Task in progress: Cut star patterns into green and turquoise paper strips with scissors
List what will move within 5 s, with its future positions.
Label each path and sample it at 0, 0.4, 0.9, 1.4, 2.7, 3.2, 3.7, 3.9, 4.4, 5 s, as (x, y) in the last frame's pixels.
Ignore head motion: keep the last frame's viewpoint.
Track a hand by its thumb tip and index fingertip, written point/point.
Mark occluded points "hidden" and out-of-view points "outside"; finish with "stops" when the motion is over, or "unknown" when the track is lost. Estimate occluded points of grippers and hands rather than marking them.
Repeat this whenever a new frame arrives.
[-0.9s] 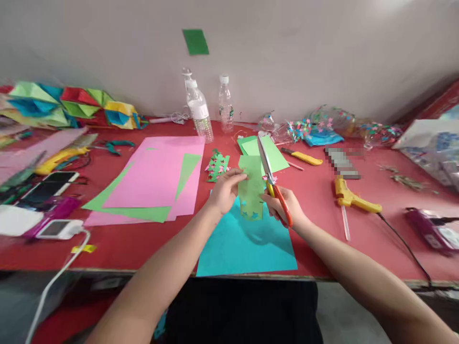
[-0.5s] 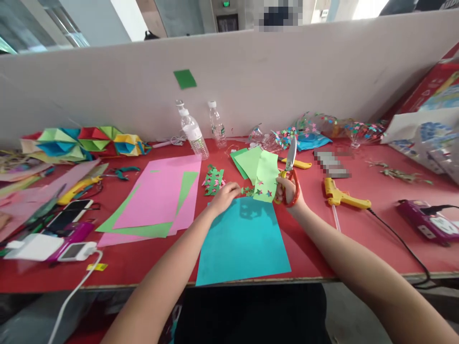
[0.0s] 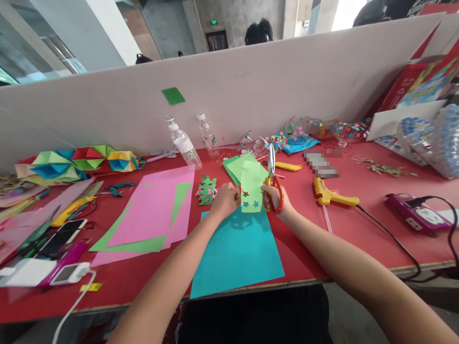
red-handled scissors: (273, 179) (261, 186) (260, 186) (257, 189) (246, 205) (243, 207) stops
green paper strip with star cutouts: (252, 186) (242, 189) (238, 186) (239, 184) (187, 173) (191, 177) stops
right hand: (261, 187)/(268, 196) (251, 198)/(258, 205) (250, 199)/(256, 205) (252, 203)/(258, 207) (237, 217)/(257, 217) (234, 217)/(253, 221) (233, 214)/(250, 224) stops

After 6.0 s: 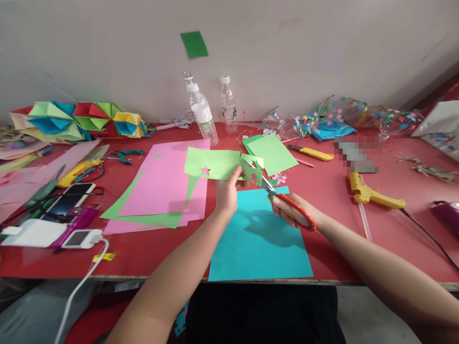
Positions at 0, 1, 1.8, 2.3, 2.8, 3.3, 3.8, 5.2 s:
green paper strip with star cutouts: (223, 164) (224, 171) (225, 171) (227, 160) (222, 142) (224, 140) (228, 141) (235, 143)
left hand: (240, 165)/(241, 167) (243, 167)/(246, 175) (246, 166)/(247, 174) (240, 165)/(235, 168) (239, 161)/(235, 157) (238, 161)/(237, 165) (237, 162)/(237, 171) (241, 166)/(239, 171)
right hand: (269, 198)/(279, 215) (266, 199)/(274, 219) (265, 200)/(275, 217) (263, 203)/(279, 214) (263, 202)/(279, 213) (263, 204)/(278, 215) (263, 206)/(280, 214) (265, 202)/(278, 217)

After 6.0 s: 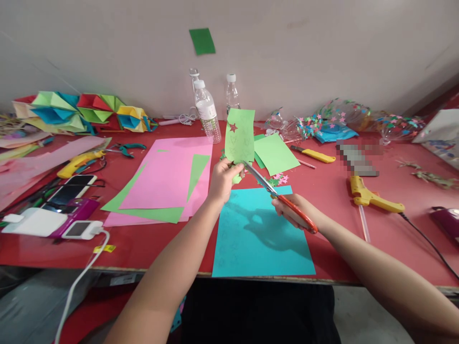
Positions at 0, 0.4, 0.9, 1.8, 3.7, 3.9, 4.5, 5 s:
green paper strip with star cutouts: (240, 140) (239, 141) (230, 142) (227, 148) (239, 141) (236, 136) (245, 137) (257, 130)
left hand: (244, 164)/(241, 168) (243, 165)/(240, 171) (246, 163)/(245, 162) (248, 164)/(248, 164) (247, 162)/(246, 160) (244, 159)/(241, 155) (243, 159)/(239, 154) (228, 151)/(239, 155)
right hand: (266, 201)/(281, 215) (265, 201)/(281, 214) (268, 199)/(277, 216) (267, 199)/(278, 215) (267, 201)/(280, 211) (265, 202)/(281, 212) (271, 204)/(285, 212) (273, 193)/(283, 212)

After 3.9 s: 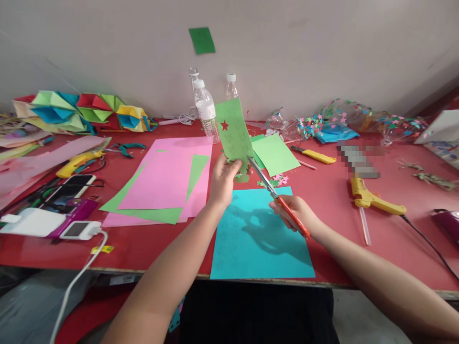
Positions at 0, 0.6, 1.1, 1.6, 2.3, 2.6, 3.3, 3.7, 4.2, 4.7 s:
green paper strip with star cutouts: (235, 137) (244, 138) (256, 131) (261, 158) (260, 155) (261, 156) (261, 157) (261, 157) (261, 158) (259, 161)
left hand: (243, 160)/(240, 156) (242, 160)/(238, 154) (227, 152)/(238, 156) (241, 158)/(240, 164) (240, 161)/(235, 174) (241, 162)/(236, 174) (241, 163)/(237, 174) (241, 163)/(237, 175) (241, 163)/(237, 174) (237, 162)/(231, 169)
right hand: (264, 204)/(280, 213) (270, 205)/(284, 214) (272, 195)/(283, 213) (264, 203)/(280, 216) stops

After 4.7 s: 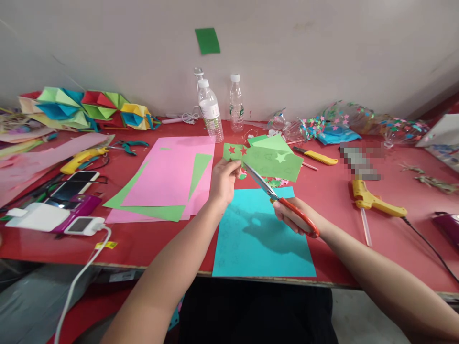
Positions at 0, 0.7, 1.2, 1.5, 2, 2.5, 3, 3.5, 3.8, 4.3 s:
green paper strip with star cutouts: (263, 161) (259, 140) (258, 140) (257, 140) (258, 140) (264, 148) (267, 150) (257, 164) (258, 165) (260, 168)
left hand: (241, 161)/(235, 168) (247, 164)/(241, 172) (250, 166)/(243, 174) (251, 166)/(243, 172) (250, 165)/(243, 172) (244, 163)/(238, 169) (250, 161)/(251, 172) (243, 158)/(242, 165) (243, 160)/(241, 165) (246, 163)/(244, 167)

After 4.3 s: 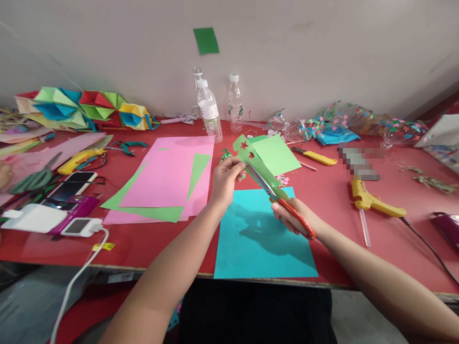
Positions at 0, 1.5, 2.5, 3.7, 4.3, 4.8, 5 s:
green paper strip with star cutouts: (259, 168) (260, 169) (268, 167) (257, 167) (253, 172) stops
left hand: (245, 163)/(242, 167) (243, 161)/(242, 169) (249, 168)/(246, 175) (243, 162)/(241, 168) (242, 166)/(239, 172) (240, 169)/(236, 174) (240, 171)/(237, 177)

